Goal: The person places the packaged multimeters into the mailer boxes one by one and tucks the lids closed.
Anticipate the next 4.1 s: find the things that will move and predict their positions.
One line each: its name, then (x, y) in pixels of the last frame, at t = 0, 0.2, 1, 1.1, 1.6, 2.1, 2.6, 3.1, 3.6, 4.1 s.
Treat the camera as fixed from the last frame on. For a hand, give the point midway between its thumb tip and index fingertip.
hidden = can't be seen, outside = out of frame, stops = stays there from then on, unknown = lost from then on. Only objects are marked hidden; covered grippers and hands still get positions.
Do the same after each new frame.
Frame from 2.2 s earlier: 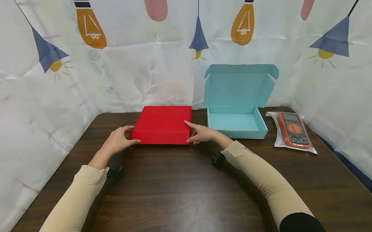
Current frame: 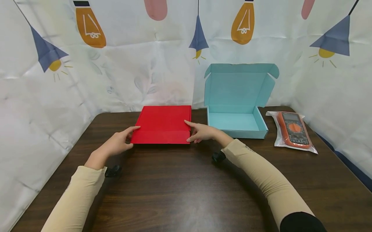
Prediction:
left hand: (130, 137) (131, 136) (142, 129) stops

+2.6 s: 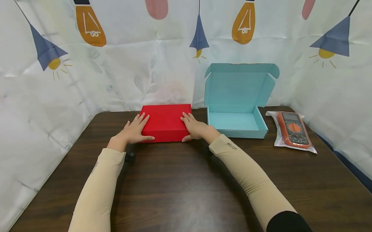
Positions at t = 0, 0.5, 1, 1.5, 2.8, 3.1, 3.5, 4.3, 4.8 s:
left hand: (144, 127) (144, 127) (145, 127) (144, 127) (143, 127) (143, 128) (145, 127) (146, 119) (154, 111)

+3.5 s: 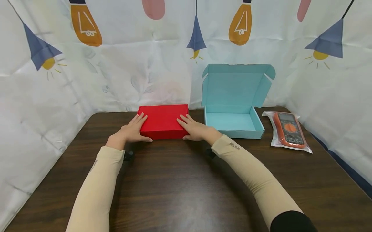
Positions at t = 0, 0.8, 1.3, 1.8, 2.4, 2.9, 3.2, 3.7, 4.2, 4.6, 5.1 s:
left hand: (142, 128) (143, 120) (151, 112) (166, 108) (186, 109) (197, 115) (200, 118) (200, 118) (201, 119) stops
right hand: (174, 130) (188, 122) (203, 114) (225, 107) (251, 100) (260, 106) (266, 110) (274, 116) (278, 120) stops

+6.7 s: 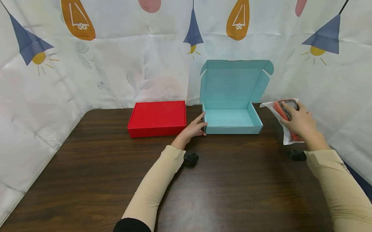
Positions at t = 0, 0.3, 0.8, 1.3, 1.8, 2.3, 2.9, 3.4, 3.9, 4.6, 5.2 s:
orange multimeter in plastic bag: (289, 121) (290, 121) (287, 122) (279, 122) (267, 117) (256, 114) (247, 111) (243, 110) (240, 109) (236, 111) (232, 111)
right hand: (280, 110) (280, 110) (274, 112) (265, 113) (253, 110) (242, 108) (233, 107) (229, 109) (228, 110) (223, 111) (220, 111)

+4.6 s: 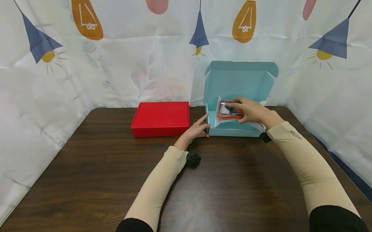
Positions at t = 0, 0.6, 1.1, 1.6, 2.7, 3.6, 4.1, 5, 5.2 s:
orange multimeter in plastic bag: (240, 113) (236, 113) (236, 114) (233, 116) stops
left hand: (204, 119) (204, 119) (204, 119) (204, 119) (204, 119) (204, 119) (204, 119) (200, 109) (199, 106)
right hand: (227, 113) (224, 113) (223, 114) (221, 116) (221, 119) (220, 119) (229, 115) (263, 102) (267, 98)

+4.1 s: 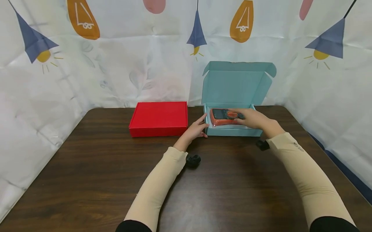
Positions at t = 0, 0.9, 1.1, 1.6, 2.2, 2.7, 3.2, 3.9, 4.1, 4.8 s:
light blue mailer box: (234, 103) (234, 103) (234, 103) (234, 103) (235, 104) (236, 106) (236, 108) (237, 113) (237, 110) (237, 115)
left hand: (203, 118) (198, 109) (197, 106) (198, 101) (201, 106) (201, 109) (201, 111) (201, 114) (202, 109) (203, 112)
right hand: (227, 115) (261, 101) (265, 98) (262, 97) (261, 100) (260, 104) (260, 106) (260, 111) (262, 107) (264, 109)

